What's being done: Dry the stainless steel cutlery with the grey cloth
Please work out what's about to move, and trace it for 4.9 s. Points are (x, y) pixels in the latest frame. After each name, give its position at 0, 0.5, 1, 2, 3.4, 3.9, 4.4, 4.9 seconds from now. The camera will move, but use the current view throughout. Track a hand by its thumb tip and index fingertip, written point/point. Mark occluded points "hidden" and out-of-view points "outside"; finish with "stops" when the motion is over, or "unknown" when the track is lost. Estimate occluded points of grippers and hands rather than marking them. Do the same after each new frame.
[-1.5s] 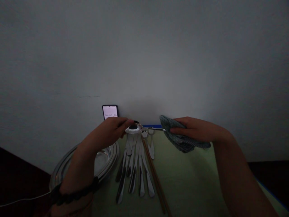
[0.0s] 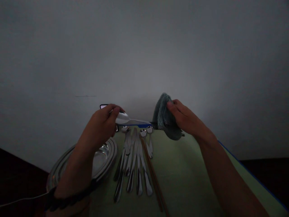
grey cloth: (166, 118) (165, 137) (162, 132) (166, 124) (148, 128) (152, 128) (149, 126) (165, 108)
long steel spoon: (140, 121) (139, 119) (138, 119) hidden (135, 121) (133, 118) (142, 122) (151, 126)
right hand: (168, 103)/(168, 111) (159, 129)/(150, 121) (169, 153)/(152, 117) (167, 118)/(158, 110) (152, 140)/(142, 127) (157, 123)/(147, 120) (149, 136)/(139, 119) (171, 108)/(165, 99)

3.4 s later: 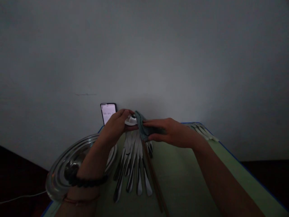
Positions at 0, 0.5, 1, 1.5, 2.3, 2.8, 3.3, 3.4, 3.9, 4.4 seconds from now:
grey cloth: (147, 128) (151, 128) (147, 126) (165, 108) (155, 133) (160, 135) (152, 133) (156, 137) (172, 136) (163, 144)
long steel spoon: (133, 121) (131, 118) (141, 122) (150, 126) (139, 121) (141, 123) (142, 122) (143, 122) (144, 121) hidden
left hand: (132, 111)/(135, 114) (143, 117)/(134, 114) (140, 115)/(132, 113) (140, 112)/(135, 115) (141, 108)/(138, 112) (140, 119)/(137, 126) (145, 115)/(146, 127) (147, 118)/(146, 130) (128, 113)/(130, 121) (149, 127)/(140, 145)
right hand: (150, 140)/(140, 127) (156, 123)/(145, 120) (147, 137)/(137, 119) (170, 108)/(164, 99) (153, 127)/(155, 129) (155, 127)/(160, 131) (148, 122)/(150, 127) (148, 124)/(150, 129) (164, 128)/(166, 134) (153, 135)/(155, 138)

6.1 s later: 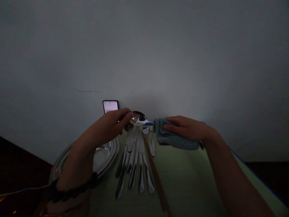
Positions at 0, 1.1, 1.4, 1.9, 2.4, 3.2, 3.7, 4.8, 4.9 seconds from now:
grey cloth: (174, 136) (165, 141) (169, 132) (178, 132) (176, 138) (181, 134) (183, 138) (175, 142) (172, 144)
long steel spoon: (147, 122) (143, 117) (142, 116) (146, 124) (148, 127) (146, 124) (150, 128) (149, 129) (150, 127)
left hand: (135, 116)/(133, 123) (153, 119)/(142, 132) (123, 102)/(120, 117) (142, 130)/(144, 118) (149, 126)/(141, 130) (137, 119)/(130, 131) (139, 122)/(133, 133) (148, 121)/(141, 137) (151, 124)/(143, 139)
right hand: (164, 128)/(164, 132) (153, 130)/(150, 132) (161, 126)/(160, 128) (169, 123)/(164, 126) (165, 131)/(161, 134) (171, 128)/(170, 133) (171, 131)/(168, 136) (162, 133)/(161, 139) (160, 135)/(160, 140)

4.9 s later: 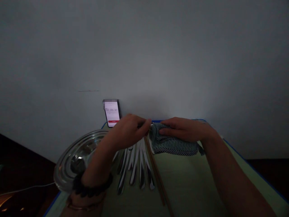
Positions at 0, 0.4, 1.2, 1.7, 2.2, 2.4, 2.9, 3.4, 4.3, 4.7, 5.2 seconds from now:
grey cloth: (172, 142) (176, 136) (165, 131) (171, 124) (165, 108) (167, 110) (169, 110) (162, 112) (166, 138) (167, 132) (169, 121)
long steel spoon: (149, 125) (149, 125) (140, 107) (125, 103) (147, 112) (151, 117) (158, 123) (154, 122) (157, 130) (150, 127) (146, 119)
left hand: (151, 123)/(143, 138) (142, 117)/(137, 132) (135, 108)/(135, 110) (126, 99)/(133, 106) (150, 114)/(149, 124) (153, 119)/(151, 130) (160, 126)/(158, 137) (156, 126)/(151, 136) (152, 130)/(150, 136) (143, 128)/(140, 133) (135, 120)/(133, 124)
right hand: (160, 134)/(159, 138) (166, 129)/(165, 134) (158, 120)/(157, 126) (165, 112)/(162, 117) (167, 100)/(160, 98) (169, 99)/(161, 96) (170, 104)/(166, 102) (163, 108)/(161, 107) (160, 139)/(162, 142) (164, 134)/(164, 138) (169, 114)/(159, 115)

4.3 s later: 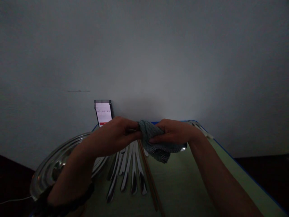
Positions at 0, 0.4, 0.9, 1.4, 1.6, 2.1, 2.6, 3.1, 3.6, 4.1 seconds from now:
grey cloth: (158, 142) (159, 136) (162, 124) (160, 137) (158, 110) (152, 117) (156, 110) (157, 115) (161, 123) (161, 121)
long steel spoon: (149, 134) (142, 131) (138, 122) (136, 125) (134, 110) (132, 120) (134, 115) (136, 116) (138, 117) (138, 117)
left hand: (143, 134)/(142, 140) (134, 131)/(131, 137) (125, 123)/(123, 128) (124, 124)/(123, 129) (120, 115)/(120, 120) (127, 124)/(126, 133) unknown
right hand: (151, 144)/(154, 146) (156, 138)/(157, 142) (162, 117)/(152, 118) (155, 129)/(151, 127) (160, 102)/(155, 103) (152, 114)/(151, 110) (156, 104)/(153, 104) (154, 111)/(154, 107) (157, 116)/(154, 116) (157, 115)/(154, 114)

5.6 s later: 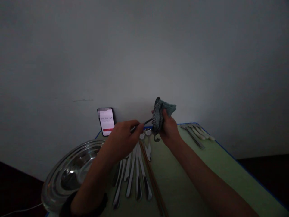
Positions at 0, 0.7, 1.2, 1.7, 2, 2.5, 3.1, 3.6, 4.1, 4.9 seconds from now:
grey cloth: (160, 113) (161, 116) (163, 115) (166, 115) (156, 116) (161, 143) (158, 147) (160, 148) (154, 143) (160, 139)
long steel spoon: (146, 122) (141, 120) (136, 118) (138, 120) (139, 122) (141, 137) (136, 137) (138, 142) (142, 142) (141, 136)
right hand: (163, 109)/(158, 110) (165, 112)/(161, 108) (163, 111)/(162, 110) (164, 104)/(158, 103) (156, 111)/(155, 111) (155, 143)/(154, 143) (152, 148)/(156, 149) (153, 147)/(158, 149) (149, 143)/(156, 146) (154, 137)/(158, 138)

